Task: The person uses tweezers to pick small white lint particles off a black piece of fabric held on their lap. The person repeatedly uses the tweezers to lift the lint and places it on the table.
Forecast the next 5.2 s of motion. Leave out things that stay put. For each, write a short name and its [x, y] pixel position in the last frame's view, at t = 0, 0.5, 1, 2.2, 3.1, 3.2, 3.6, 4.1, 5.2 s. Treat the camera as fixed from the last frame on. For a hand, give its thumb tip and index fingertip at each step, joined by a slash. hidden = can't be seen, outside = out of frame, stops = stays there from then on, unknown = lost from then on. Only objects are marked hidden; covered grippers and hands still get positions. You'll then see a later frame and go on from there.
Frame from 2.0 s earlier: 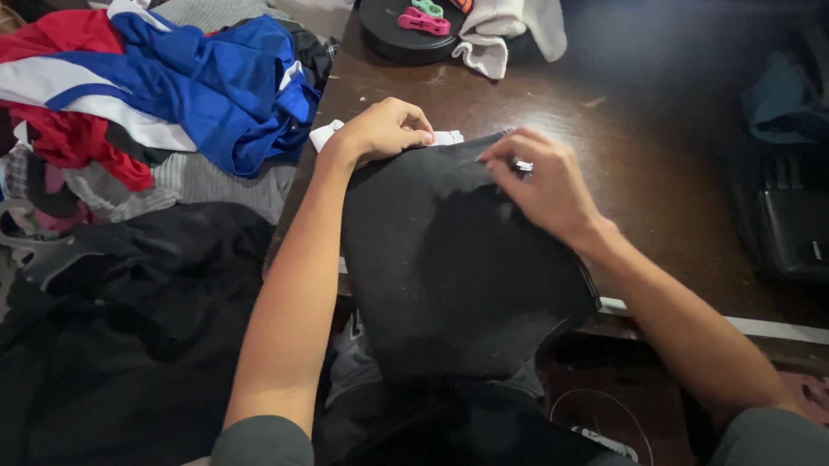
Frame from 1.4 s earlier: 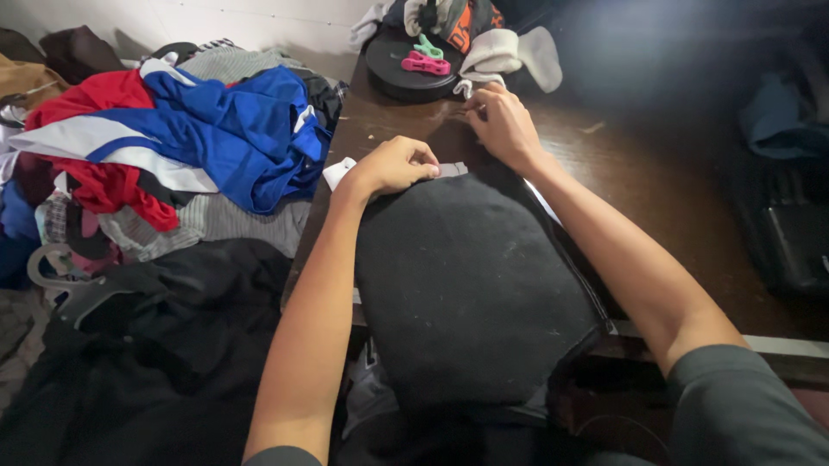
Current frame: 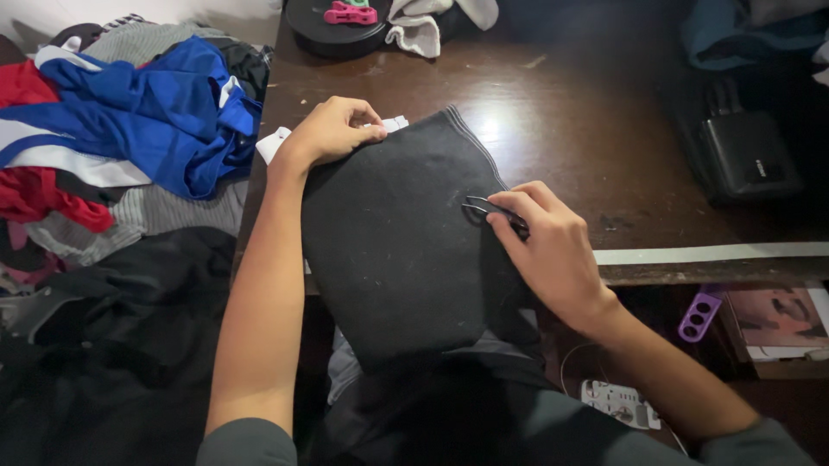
curved metal tweezers: [491, 208] [494, 210] [490, 208] [505, 211] [495, 208] [494, 208] [494, 206] [503, 206] [412, 39]
black fabric garment: [409, 238] [407, 240] [407, 238] [409, 239] [409, 237] [409, 238] [410, 237] [416, 245] [427, 239]
right hand: [490, 216]/[493, 199] [496, 216]/[497, 207] [492, 212]/[494, 204] [510, 214]/[508, 206] [497, 212]/[496, 202] [497, 212]/[496, 201] [497, 210]/[496, 201] [502, 208]/[501, 199] [408, 42]/[412, 38]

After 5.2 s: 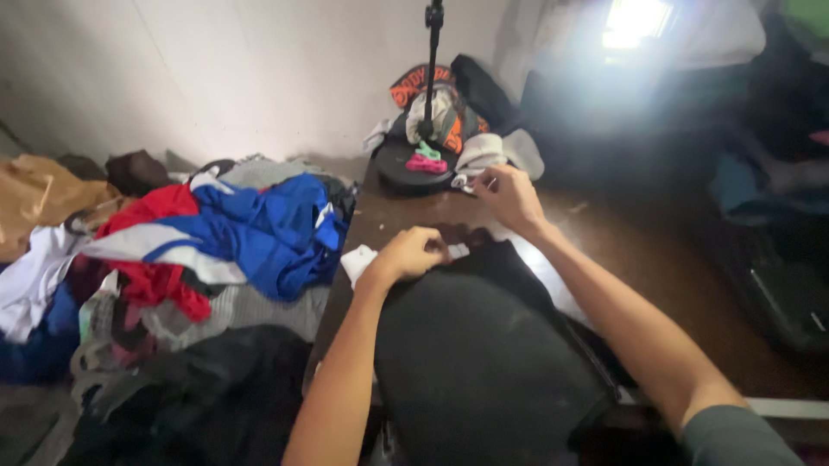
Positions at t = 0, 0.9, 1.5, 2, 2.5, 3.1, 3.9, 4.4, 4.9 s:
curved metal tweezers: [479, 183] [470, 189] [460, 189] [465, 188] [474, 183] [477, 310] [484, 307] [478, 311] [475, 314]
right hand: [476, 185]/[479, 181] [470, 189]/[471, 188] [463, 194]/[460, 172] [465, 192]/[462, 178] [469, 186]/[468, 180] [482, 320]/[469, 307] [485, 312]/[477, 307] [479, 316]/[473, 310] [477, 320]/[469, 313]

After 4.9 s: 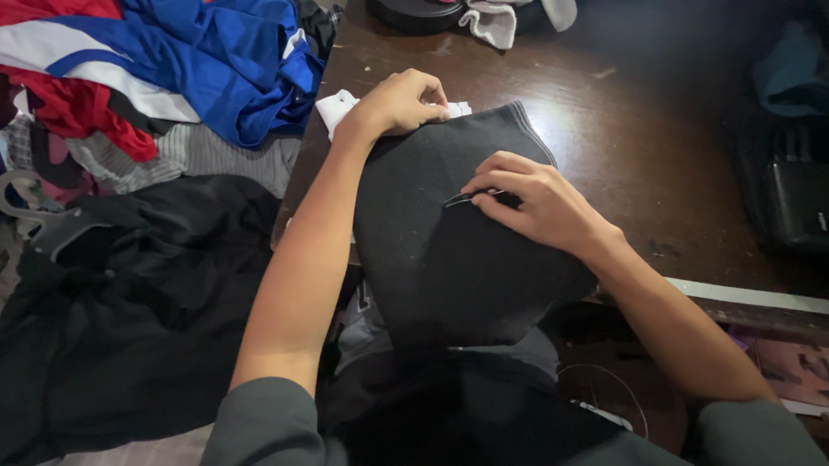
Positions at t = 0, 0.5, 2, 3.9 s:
curved metal tweezers: [474, 195] [483, 190] [498, 190] [581, 196]
right hand: [476, 202]/[467, 194] [484, 197]/[479, 189] [489, 208]/[482, 194] outside

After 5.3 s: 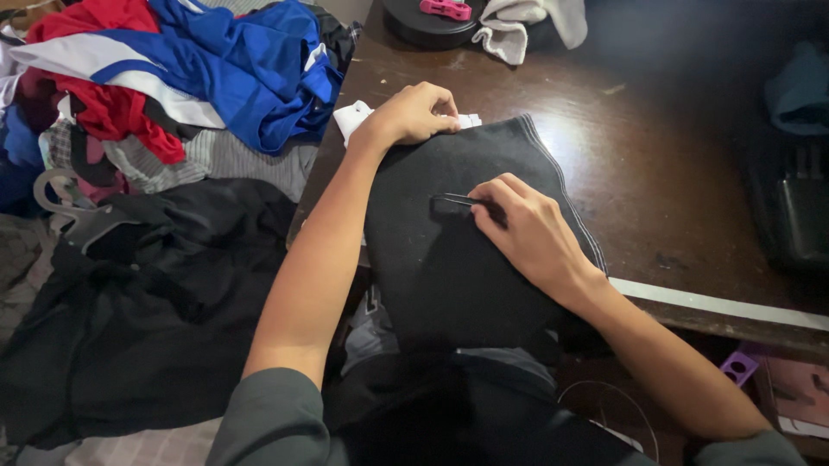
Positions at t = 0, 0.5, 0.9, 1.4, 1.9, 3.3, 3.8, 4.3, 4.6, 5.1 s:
curved metal tweezers: [470, 201] [473, 200] [485, 192] [496, 50] [487, 66] [533, 148] [523, 155] [523, 154] [528, 153] [521, 159]
right hand: [475, 210]/[475, 195] [480, 209]/[481, 195] [496, 199]/[496, 187] [492, 52]/[495, 49] [494, 68]/[500, 65] [521, 156]/[512, 143] [522, 163]/[513, 151] [521, 164]/[515, 147] [521, 164]/[515, 148] [522, 171]/[519, 156]

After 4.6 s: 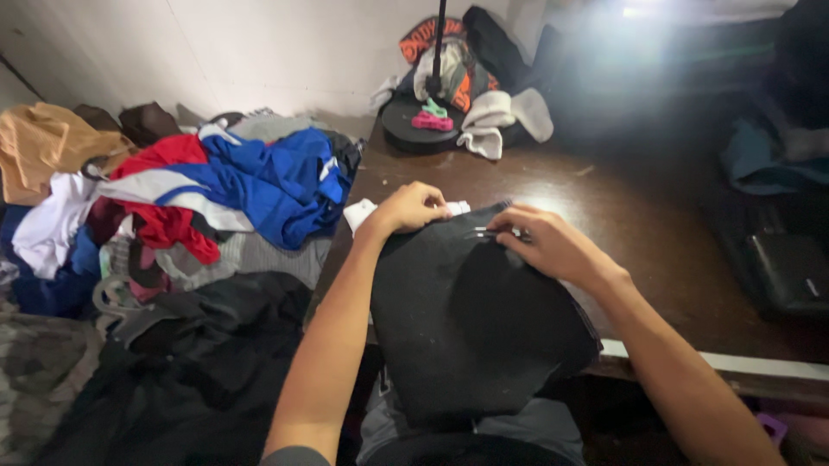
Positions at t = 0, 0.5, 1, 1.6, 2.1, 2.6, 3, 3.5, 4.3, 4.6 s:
curved metal tweezers: [499, 232] [494, 237] [492, 237] [498, 241] [505, 237] [469, 230] [462, 228] [480, 231] [482, 172] [465, 162]
right hand: [499, 240]/[493, 227] [500, 246]/[496, 233] [496, 247]/[494, 233] [503, 251]/[502, 236] [504, 246]/[501, 232] [475, 239]/[473, 223] [465, 236]/[466, 224] [477, 238]/[477, 225] [487, 175]/[492, 172] [474, 164]/[480, 161]

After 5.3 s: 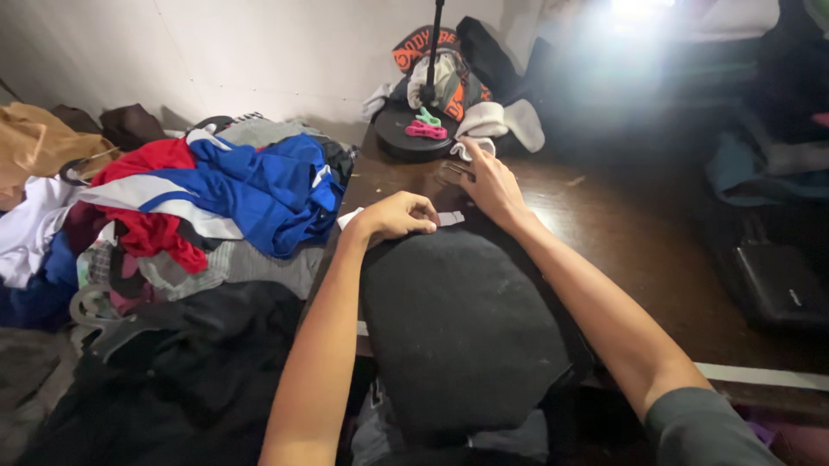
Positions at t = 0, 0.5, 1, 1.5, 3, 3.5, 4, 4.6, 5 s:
curved metal tweezers: [459, 170] [463, 179] [478, 172] [499, 224] [499, 243] [500, 243] [500, 243] [500, 245] [486, 241]
left hand: [432, 232]/[436, 225] [433, 233]/[437, 227] [431, 231]/[436, 226] [435, 228]/[436, 225] [442, 221]/[439, 220] [442, 223]/[439, 221] [442, 223]/[439, 221] [443, 223]/[439, 220] [440, 210]/[439, 212]
right hand: [464, 177]/[464, 148] [469, 178]/[467, 153] [478, 175]/[478, 152] [505, 230]/[501, 219] [504, 253]/[498, 239] [504, 253]/[499, 241] [505, 253]/[500, 240] [505, 255]/[500, 242] [489, 251]/[487, 235]

